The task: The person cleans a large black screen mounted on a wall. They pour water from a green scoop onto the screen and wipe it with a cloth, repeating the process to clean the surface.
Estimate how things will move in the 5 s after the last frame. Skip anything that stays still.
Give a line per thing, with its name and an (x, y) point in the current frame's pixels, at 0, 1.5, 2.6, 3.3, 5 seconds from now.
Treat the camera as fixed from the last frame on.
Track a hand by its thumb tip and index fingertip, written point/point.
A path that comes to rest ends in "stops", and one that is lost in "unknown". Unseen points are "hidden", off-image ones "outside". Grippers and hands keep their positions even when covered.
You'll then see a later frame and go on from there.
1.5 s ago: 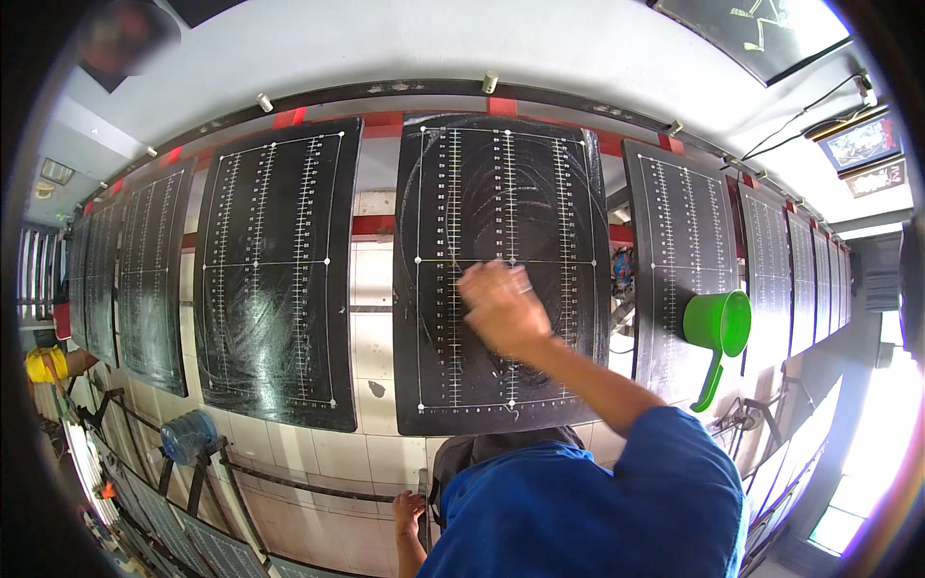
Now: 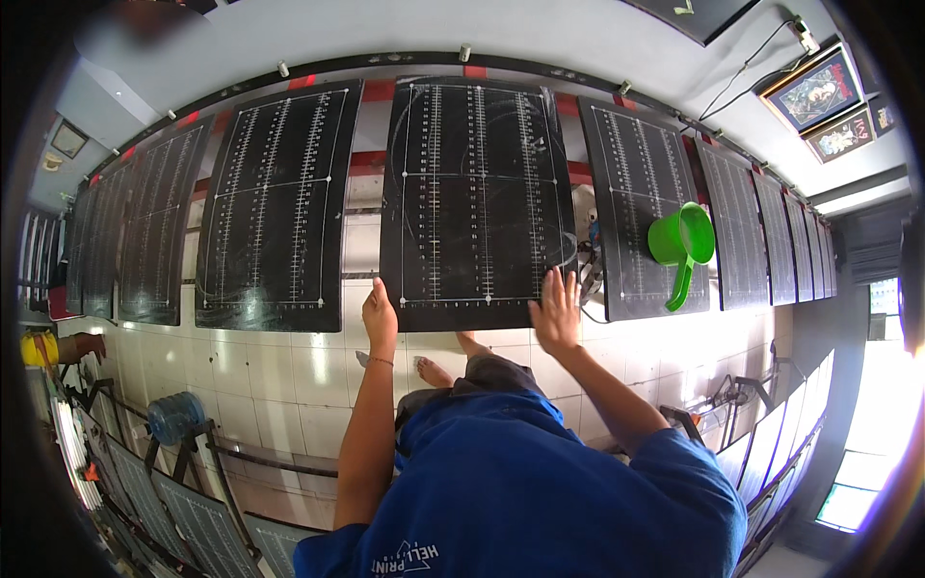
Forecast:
left hand: (374, 278)/(384, 308) (362, 297)/(373, 311) (362, 300)/(380, 312) (338, 399)/(358, 400) (356, 426)/(373, 431)
right hand: (531, 303)/(550, 272) (464, 316)/(464, 276) (383, 202)/(381, 171) (383, 300)/(387, 259) (474, 215)/(478, 199)

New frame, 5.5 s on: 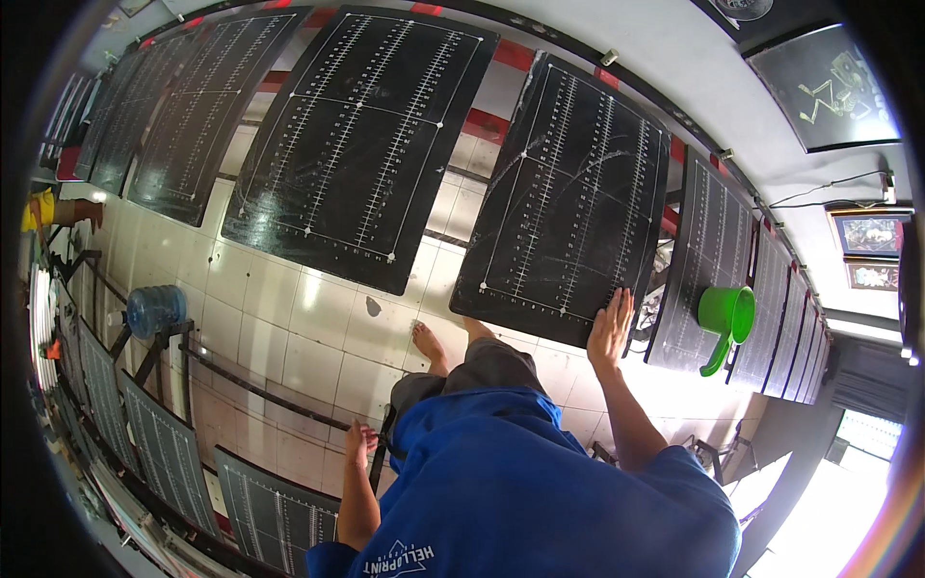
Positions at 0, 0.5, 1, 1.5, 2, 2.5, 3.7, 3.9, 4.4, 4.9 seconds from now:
left hand: (355, 418)/(370, 425) (356, 429)/(370, 432) (360, 382)/(369, 388) (395, 310)/(424, 315) (365, 388)/(371, 393) (361, 378)/(363, 384) (373, 396)/(378, 399) (370, 364)/(374, 368) (378, 420)/(382, 424) (379, 400)/(382, 404)
right hand: (586, 309)/(605, 286) (514, 124)/(531, 101) (582, 321)/(593, 293) (525, 308)/(542, 279) (501, 319)/(497, 290) (447, 291)/(470, 255) (585, 148)/(615, 144) (465, 232)/(485, 191) (590, 95)/(615, 98) (617, 202)/(638, 184)

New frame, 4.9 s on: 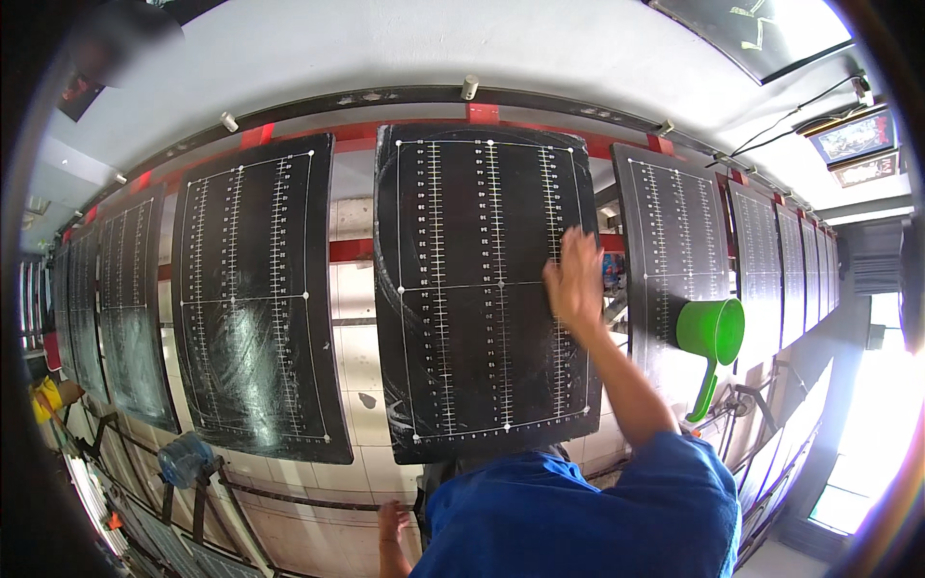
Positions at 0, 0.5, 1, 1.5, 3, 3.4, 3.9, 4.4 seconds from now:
green plastic scoop: (710, 331) (710, 331) (710, 331) (710, 331) (710, 331) (710, 331) (715, 332) (764, 322)
small gray cloth: hidden hidden hidden hidden hidden hidden (704, 410) (759, 322)
left hand: (392, 498)/(397, 498) (408, 519)/(413, 518) (391, 492)/(397, 491) (400, 512)/(407, 513) (368, 495)/(375, 495) (419, 485)/(427, 483) (698, 381)/(685, 379) (749, 369)/(739, 360)
right hand: (548, 264)/(569, 232) (379, 134)/(402, 107) (405, 423)/(394, 390) (488, 136)/(496, 111) (404, 449)/(385, 430) (580, 424)/(577, 407) (708, 415)/(701, 400) (761, 328)/(757, 316)

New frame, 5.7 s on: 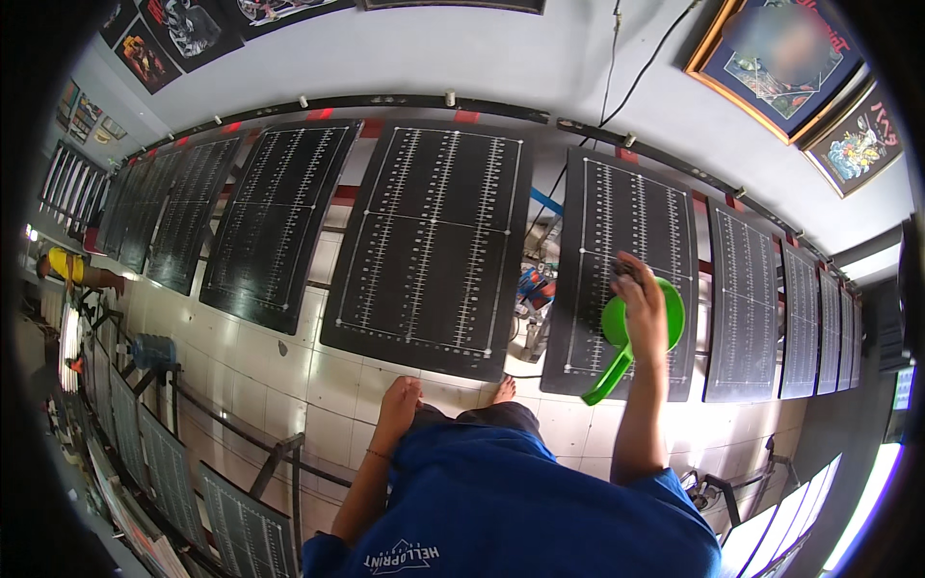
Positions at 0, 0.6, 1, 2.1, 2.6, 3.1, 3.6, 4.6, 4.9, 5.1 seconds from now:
small gray cloth: (623, 272) hidden hidden hidden hidden (578, 333) (612, 317) (673, 283) (480, 253) hidden
left hand: (418, 384)/(421, 386) (299, 440)/(303, 445) (312, 431)/(319, 436) (328, 426)/(333, 432) (314, 370)/(318, 377) outside (413, 500)/(431, 499) (310, 344)/(317, 348) (295, 330)/(302, 334) (175, 348)/(180, 349)
right hand: (623, 278)/(618, 258) (488, 287)/(514, 267) (385, 236)/(401, 209) (400, 131)/(409, 110) (526, 186)/(545, 169) (578, 343)/(581, 330) (644, 308)/(651, 307) (661, 282)/(669, 276) (460, 267)/(470, 243) (403, 320)/(405, 293)

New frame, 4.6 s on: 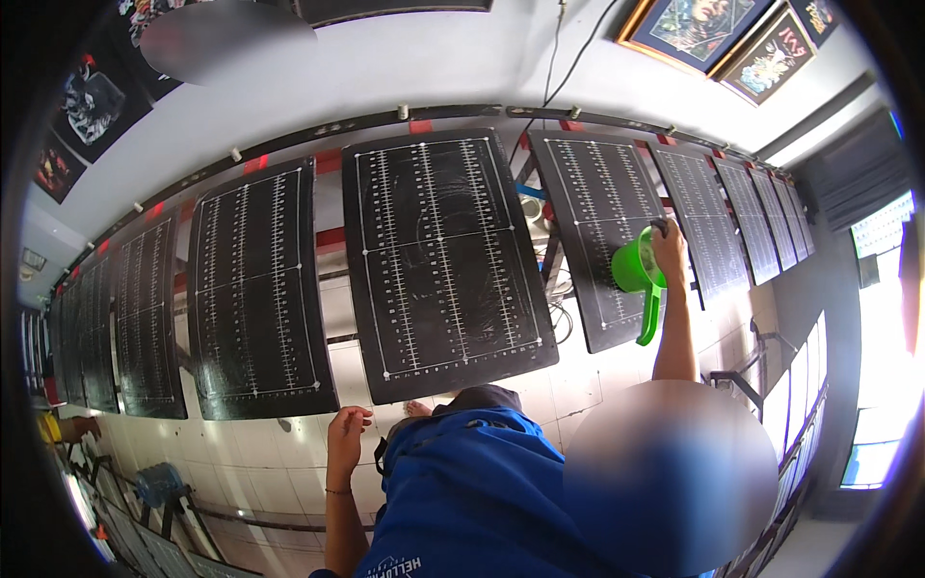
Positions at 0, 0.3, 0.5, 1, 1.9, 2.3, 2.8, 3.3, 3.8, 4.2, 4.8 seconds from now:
small gray cloth: (659, 228) (486, 257) hidden hidden hidden (548, 337) hidden hidden hidden hidden hidden
left hand: (359, 413)/(366, 413) (350, 408)/(358, 408) (272, 509)/(279, 505) outside (353, 488)/(364, 491) (339, 480)/(350, 485) (364, 494)/(374, 499) (386, 507)/(395, 511) (385, 512)/(394, 516) (388, 502)/(396, 504) (400, 512)/(411, 515)
right hand: (650, 231)/(652, 223) (472, 277)/(473, 251) (436, 348)/(427, 322) (464, 368)/(467, 333) (444, 382)/(467, 345) (510, 357)/(528, 326) (364, 246)/(377, 215) (490, 371)/(498, 338) (355, 256)/(371, 222) (489, 341)/(499, 305) (351, 221)/(363, 192)

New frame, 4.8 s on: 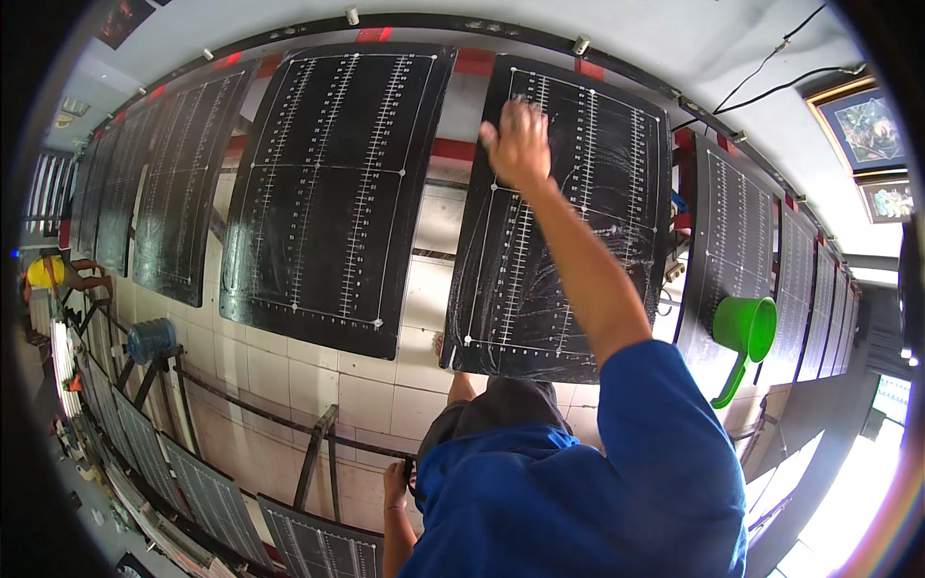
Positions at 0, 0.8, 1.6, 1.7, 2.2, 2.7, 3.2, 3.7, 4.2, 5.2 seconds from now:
small gray cloth: hidden (452, 294) hidden hidden hidden hidden hidden (670, 145) (649, 131) (596, 102)
left hand: (401, 460)/(410, 465) (397, 440)/(400, 440) (382, 405)/(388, 410) (377, 419)/(384, 421) (381, 415)/(389, 420) (399, 434)/(404, 437) (410, 443)/(414, 446) (414, 449)/(422, 454) (416, 449)/(424, 451) (412, 438)/(418, 440)
right hand: (475, 143)/(498, 115) (418, 320)/(444, 278) (450, 368)/(463, 325) (518, 376)/(532, 338) (451, 330)/(470, 281) (504, 173)/(534, 144) (572, 103)/(606, 93) (639, 142)/(663, 138) (462, 153)/(477, 116) (562, 119)/(581, 99)

